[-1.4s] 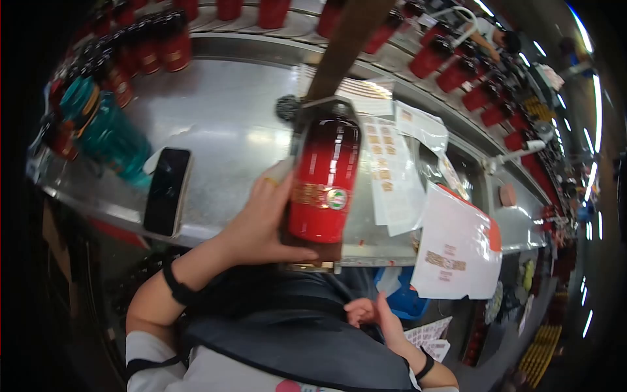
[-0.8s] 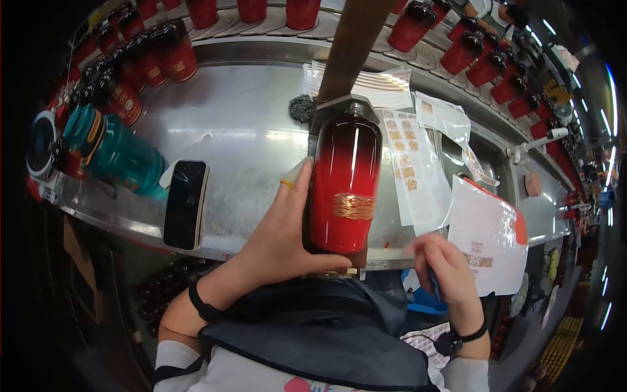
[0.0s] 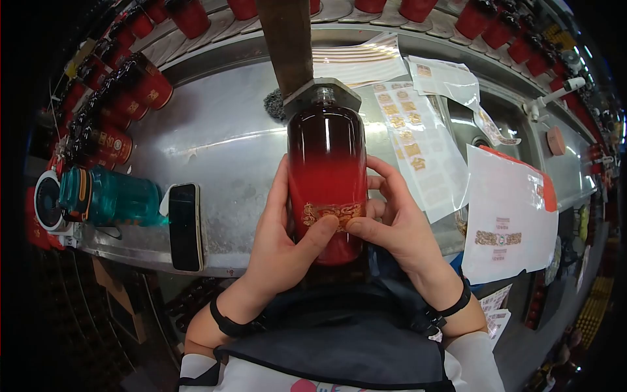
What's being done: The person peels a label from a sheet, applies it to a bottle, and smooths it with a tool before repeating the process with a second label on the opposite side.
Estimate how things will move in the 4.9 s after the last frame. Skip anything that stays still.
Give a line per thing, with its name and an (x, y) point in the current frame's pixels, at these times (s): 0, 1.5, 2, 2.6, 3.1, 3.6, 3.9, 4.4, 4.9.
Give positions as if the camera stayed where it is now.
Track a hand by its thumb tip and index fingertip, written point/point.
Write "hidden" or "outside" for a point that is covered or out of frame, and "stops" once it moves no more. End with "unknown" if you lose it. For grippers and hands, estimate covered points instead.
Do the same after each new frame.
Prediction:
red and black glass bottle: (327, 179) (326, 178) (323, 181) (318, 177) (321, 176) (316, 173) (304, 173) (296, 167) (291, 164)
blue plastic squeegee: (380, 257) (379, 247) (376, 247) (372, 242) (377, 238) (344, 187) (354, 147) (316, 224) (310, 219)
left hand: (332, 218)/(298, 154) (307, 214)/(287, 156) (295, 204)/(287, 157) (294, 209)/(282, 156) (302, 212)/(282, 153) (335, 256)/(273, 145) (331, 249)/(267, 143) (319, 241)/(272, 146) (315, 242)/(268, 144)
right hand: (346, 225)/(361, 161) (346, 211)/(361, 155) (346, 208)/(360, 155) (342, 204)/(356, 152) (356, 195)/(360, 153) (347, 201)/(333, 166) (354, 164)/(339, 135) (347, 244)/(302, 222) (339, 249)/(289, 221)

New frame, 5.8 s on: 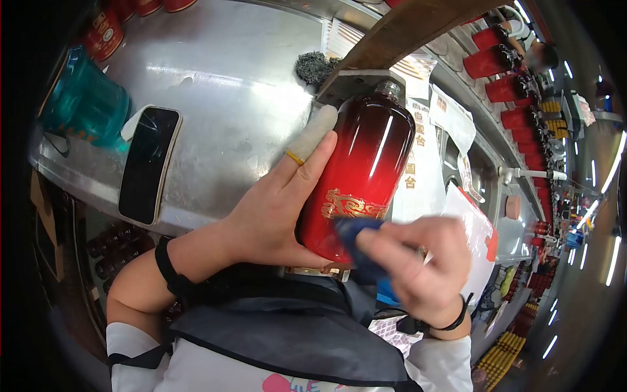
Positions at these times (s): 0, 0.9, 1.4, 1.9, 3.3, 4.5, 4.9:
blue plastic squeegee: (362, 245) (370, 246) (390, 252) (357, 252) (368, 246) (423, 231) (419, 235)
left hand: (333, 258)/(336, 134) (322, 257)/(322, 130) (329, 261)/(328, 134) (339, 254)/(347, 137) (325, 253)/(327, 131) (325, 249)/(340, 138) (339, 248)/(369, 158)
right hand: (387, 265)/(368, 237) (385, 266)/(373, 242) (398, 273)/(388, 250) (374, 275)/(358, 248) (388, 269)/(374, 240) (415, 230)/(427, 218) (414, 236)/(425, 218)

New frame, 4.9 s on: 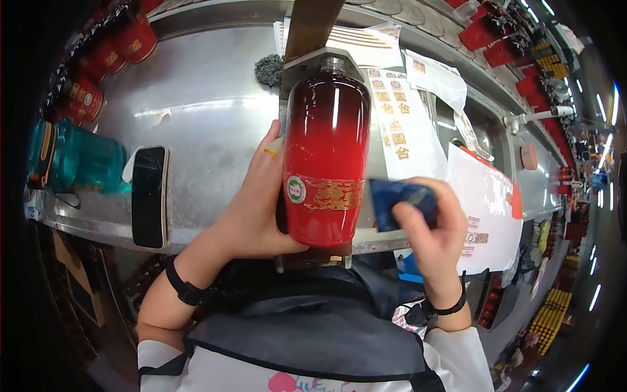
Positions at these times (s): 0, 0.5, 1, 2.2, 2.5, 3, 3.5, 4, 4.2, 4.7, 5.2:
red and black glass bottle: (327, 157) (327, 154) (326, 153) (333, 146) (335, 146) (328, 145) (336, 149) stops
blue plastic squeegee: (401, 204) (412, 172) (385, 181) (501, 232) (505, 213) (493, 184) (496, 169) (477, 186) (465, 197) (408, 240) (399, 242)
small gold text label: (473, 223) (473, 223) (473, 223) (478, 216) (485, 205) (479, 176) (446, 193) (350, 235) (332, 220) (334, 212) (336, 216)
left hand: (323, 234)/(322, 137) (316, 236)/(324, 149) (318, 237)/(280, 127) (318, 221)/(332, 195) (318, 219)/(332, 195) (307, 215)/(333, 198) (334, 239)/(293, 122) (329, 266)/(291, 124) (338, 256)/(296, 124) (336, 220)/(294, 123) (333, 210)/(294, 121)
right hand: (394, 206)/(404, 184) (408, 173)/(413, 157) (378, 194)/(372, 163) (486, 216)/(497, 200) (488, 198)/(497, 181) (477, 166)/(486, 139) (480, 152)/(480, 150) (374, 245)/(366, 216) (357, 228)/(360, 198) (374, 205)/(384, 163) (354, 219)/(365, 158)

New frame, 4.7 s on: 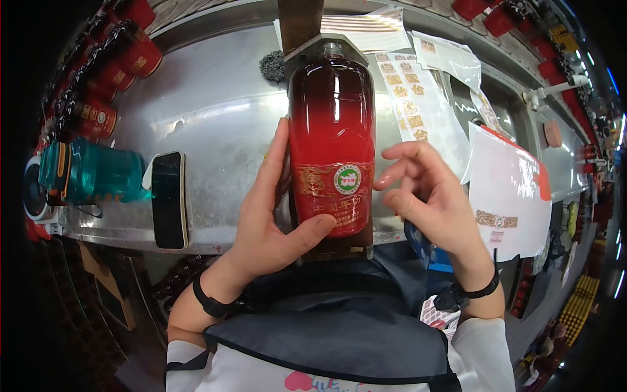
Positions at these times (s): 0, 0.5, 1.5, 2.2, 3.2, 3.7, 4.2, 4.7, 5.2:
blue plastic squeegee: (415, 235) (406, 238) (389, 244) (391, 248) (385, 250) (392, 254) (382, 248) (398, 238) (389, 240)
left hand: (334, 219)/(284, 123) (330, 208)/(285, 122) (321, 203)/(284, 124) (319, 209)/(282, 126) (311, 213)/(277, 132) (312, 213)/(279, 133) (323, 215)/(281, 130) stops
right hand: (375, 200)/(384, 155) (355, 216)/(365, 153) (355, 209)/(362, 153) (357, 204)/(362, 153) (361, 203)/(364, 156) (372, 200)/(368, 159) (352, 206)/(361, 157) (375, 188)/(371, 156) (361, 192)/(358, 161)

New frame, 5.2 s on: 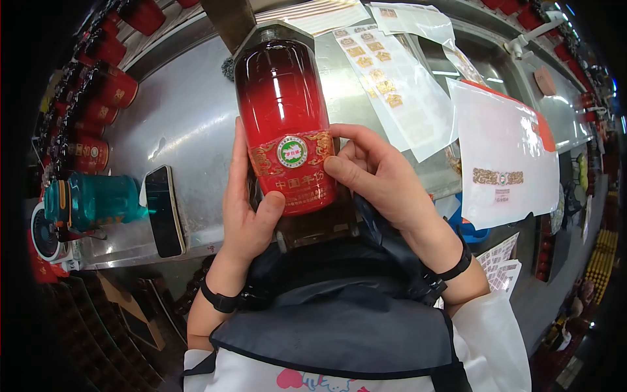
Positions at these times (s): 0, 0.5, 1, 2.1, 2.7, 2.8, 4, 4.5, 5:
red and black glass bottle: (285, 123) (289, 124) (314, 119) (325, 114) (317, 116) (316, 118) (312, 123) (304, 132) (305, 139)
blue plastic squeegee: (368, 211) (378, 189) (356, 187) (286, 221) (359, 188) (377, 150) (313, 231) (412, 8) (373, 20)
small gold text label: (301, 188) (303, 188) (318, 186) (330, 180) (318, 185) (315, 185) (303, 192) (311, 195) hidden
left hand: (280, 192)/(243, 123) (281, 197)/(238, 124) (305, 203)/(232, 121) (296, 203)/(237, 129) (300, 206)/(233, 129) (299, 208)/(233, 128) (298, 208)/(230, 130) (294, 217)/(300, 190) (295, 219)/(296, 192)
right hand: (324, 164)/(322, 135) (368, 130)/(339, 136) (360, 192)/(333, 170) (325, 255)/(276, 237) (352, 197)/(347, 172) (365, 158)/(366, 137) (333, 234)/(298, 213) outside/(386, 1) (350, 11)/(357, 11)

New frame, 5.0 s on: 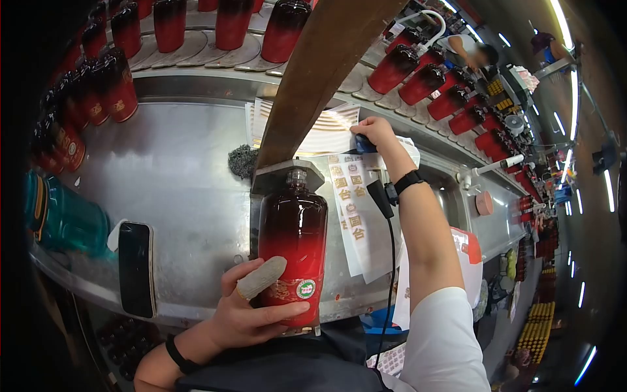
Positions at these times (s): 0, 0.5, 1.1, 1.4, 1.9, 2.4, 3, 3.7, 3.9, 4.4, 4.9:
red and black glass bottle: (292, 253) (287, 253) (291, 238) (297, 237) (234, 237) stops
blue plastic squeegee: (364, 144) hidden hidden hidden hidden (278, 337) (282, 314) stops
thin gold strip label: (331, 129) (350, 121) (318, 183) (290, 239) (236, 356) (225, 335) (228, 312) (228, 312) (232, 312) (229, 312) (227, 311)
left hand: (285, 321)/(304, 311) (290, 337)/(306, 319) (326, 344)/(324, 332) (330, 344)/(330, 336) (225, 346)/(216, 342) (207, 336)/(203, 328) (200, 311)/(197, 307) (202, 312)/(198, 309) unknown
right hand: (349, 130)/(355, 131) (375, 128)/(374, 126) (382, 371)/(391, 361) (376, 374)/(386, 370) (261, 372)/(258, 356) (246, 348)/(247, 340) (250, 315)/(255, 315) stops

